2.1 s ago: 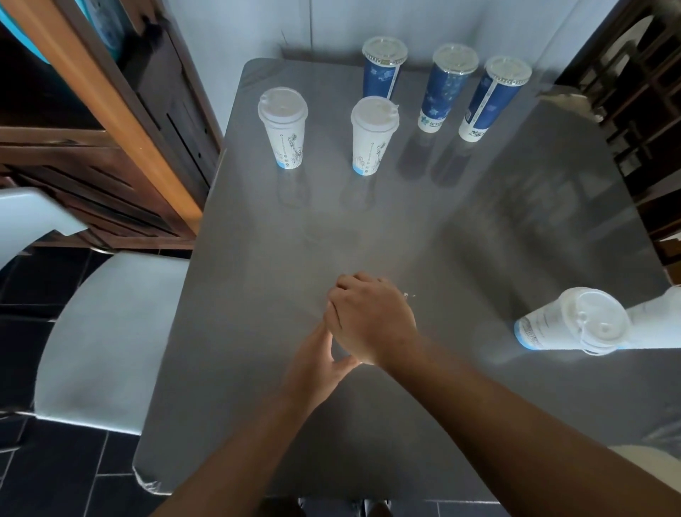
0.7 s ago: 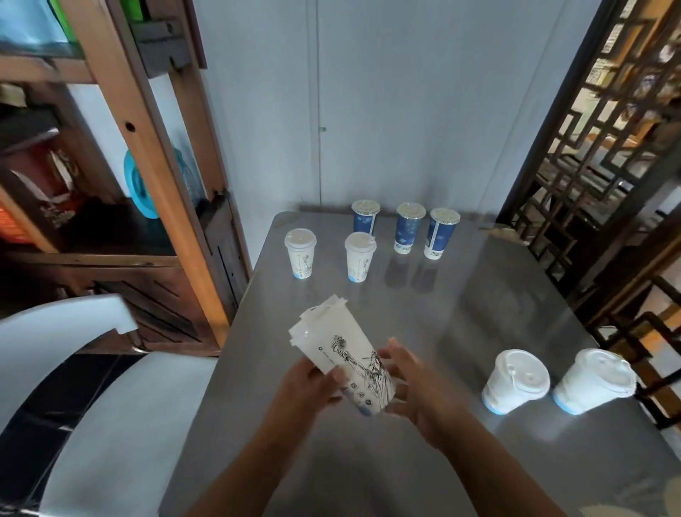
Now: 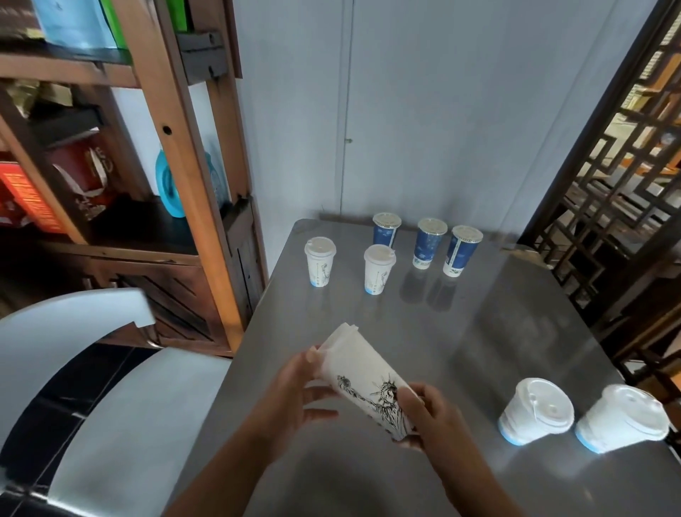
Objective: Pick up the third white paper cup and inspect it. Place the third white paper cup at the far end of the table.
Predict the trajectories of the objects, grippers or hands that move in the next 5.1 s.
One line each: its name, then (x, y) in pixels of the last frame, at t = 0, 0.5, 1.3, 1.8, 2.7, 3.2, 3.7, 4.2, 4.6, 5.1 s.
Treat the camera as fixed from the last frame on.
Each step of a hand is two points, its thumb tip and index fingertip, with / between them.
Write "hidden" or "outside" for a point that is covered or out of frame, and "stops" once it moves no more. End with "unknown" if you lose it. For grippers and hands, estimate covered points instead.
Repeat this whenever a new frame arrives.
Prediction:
white paper cup with lid: (365, 381) (362, 386) (366, 385) (368, 371) (461, 383) (466, 306) (435, 273) stops
left hand: (319, 346)/(333, 350) (313, 346)/(333, 354) (332, 350)/(338, 341) (320, 336)/(340, 340) (440, 315)/(446, 318) (466, 317)/(454, 300) (436, 290)/(425, 265) (431, 291)/(423, 267) (434, 299)/(421, 277) (467, 321)/(457, 307)
right hand: (395, 390)/(389, 397) (390, 403)/(395, 397) (408, 394)/(396, 392) (390, 413)/(404, 376) (472, 387)/(449, 378) (468, 318)/(464, 308) (433, 293)/(434, 282) (431, 290)/(434, 275) (438, 305)/(441, 289) (513, 332)/(510, 320)

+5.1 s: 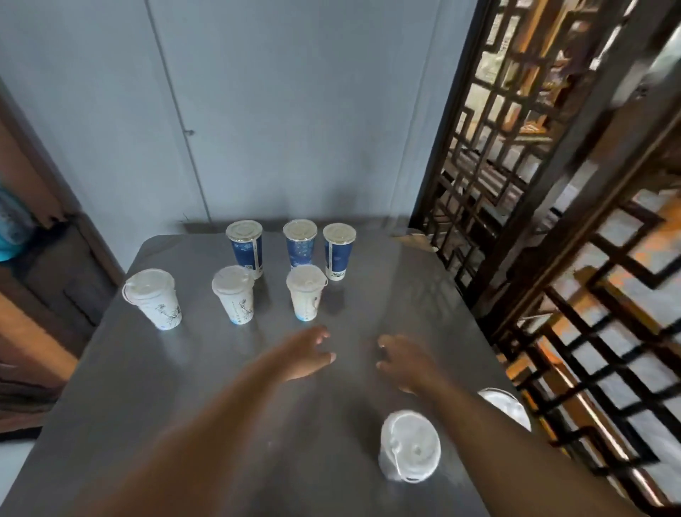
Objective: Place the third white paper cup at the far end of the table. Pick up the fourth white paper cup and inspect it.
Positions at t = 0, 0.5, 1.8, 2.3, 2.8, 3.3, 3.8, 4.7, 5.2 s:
white paper cup with lid: (409, 446) (409, 446) outside outside outside outside outside outside outside
left hand: (332, 357)/(325, 335) (395, 457)/(390, 398) outside/(294, 473) outside outside/(148, 485) outside/(192, 503) outside/(202, 509) outside outside/(198, 515)
right hand: (382, 360)/(383, 341) (443, 466)/(450, 429) (263, 493)/(307, 464) (117, 469)/(162, 469) (106, 512)/(169, 430) outside/(212, 455) (170, 515)/(207, 482) (167, 509)/(189, 504) (159, 477)/(174, 503)

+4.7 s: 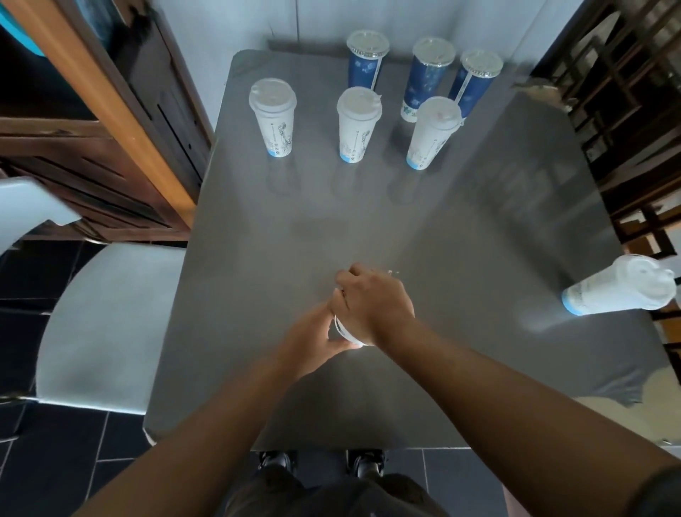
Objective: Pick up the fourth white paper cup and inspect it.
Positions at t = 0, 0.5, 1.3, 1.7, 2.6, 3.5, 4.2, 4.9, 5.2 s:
white paper cup with lid: (358, 322) (366, 331) (363, 286) (329, 310) (340, 297) (417, 354) (583, 294) (506, 144) (511, 133)
left hand: (360, 339)/(350, 309) (364, 347)/(361, 299) (308, 324)/(308, 289) (252, 252)/(291, 253) (259, 241)/(292, 250) (399, 215)/(407, 217) (567, 301)/(520, 258) (499, 171)/(493, 134) (498, 158)/(490, 125)
right hand: (340, 289)/(346, 292) (341, 261)/(353, 284) (425, 304)/(428, 282) (387, 352)/(400, 292) (384, 360)/(391, 301) (407, 406)/(386, 343) (569, 322)/(547, 291) (495, 175)/(502, 154) (500, 161)/(507, 133)

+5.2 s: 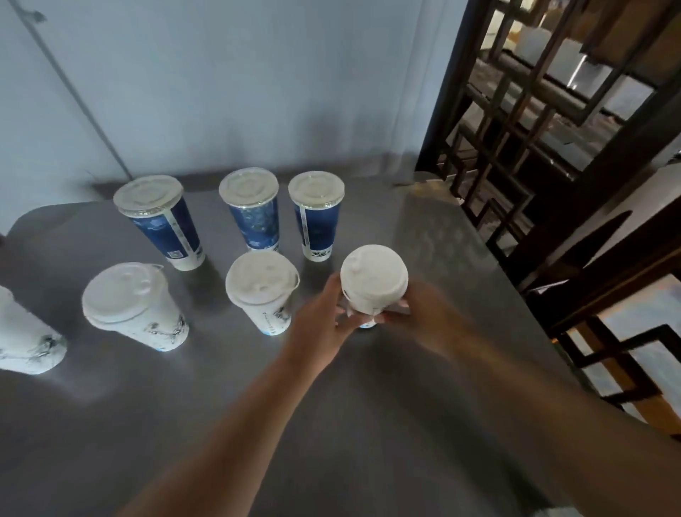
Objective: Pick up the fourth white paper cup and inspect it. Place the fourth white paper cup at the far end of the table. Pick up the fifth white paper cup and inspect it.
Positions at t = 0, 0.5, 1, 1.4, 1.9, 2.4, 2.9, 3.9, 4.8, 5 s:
left hand: (371, 313)/(348, 267) (371, 308)/(349, 271) (461, 433)/(442, 386) outside/(593, 514) outside unknown
right hand: (374, 317)/(376, 272) (379, 315)/(379, 276) (523, 376)/(516, 359) outside/(658, 501) outside/(668, 506) unknown

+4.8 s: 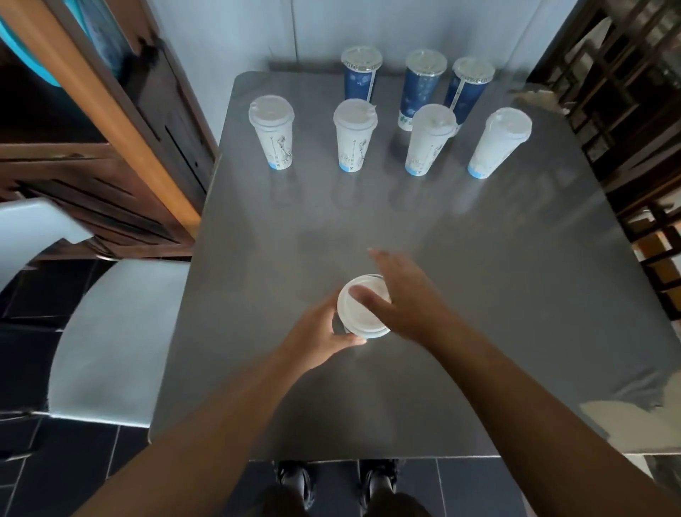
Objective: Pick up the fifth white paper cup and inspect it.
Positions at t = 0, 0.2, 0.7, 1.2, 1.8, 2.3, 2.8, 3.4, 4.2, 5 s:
white paper cup with lid: (366, 307) (359, 316) (357, 319) (364, 316) (326, 308) (325, 311) (343, 324) (344, 340) (434, 323) (579, 219)
left hand: (365, 339)/(358, 292) (364, 337)/(356, 298) (368, 337)/(352, 303) (372, 342)/(360, 295) (336, 347)/(340, 306) (237, 271)/(286, 267) (270, 302)/(294, 267) (278, 301)/(296, 261) (413, 254)/(414, 250) (588, 228)/(574, 200)
right hand: (353, 289)/(368, 254) (323, 282)/(342, 273) (340, 280)/(347, 288) (332, 266)/(345, 278) (385, 329)/(371, 330) (366, 369)/(371, 297) (396, 350)/(391, 321) (391, 359)/(362, 356) (420, 389)/(428, 339) (581, 237)/(583, 224)

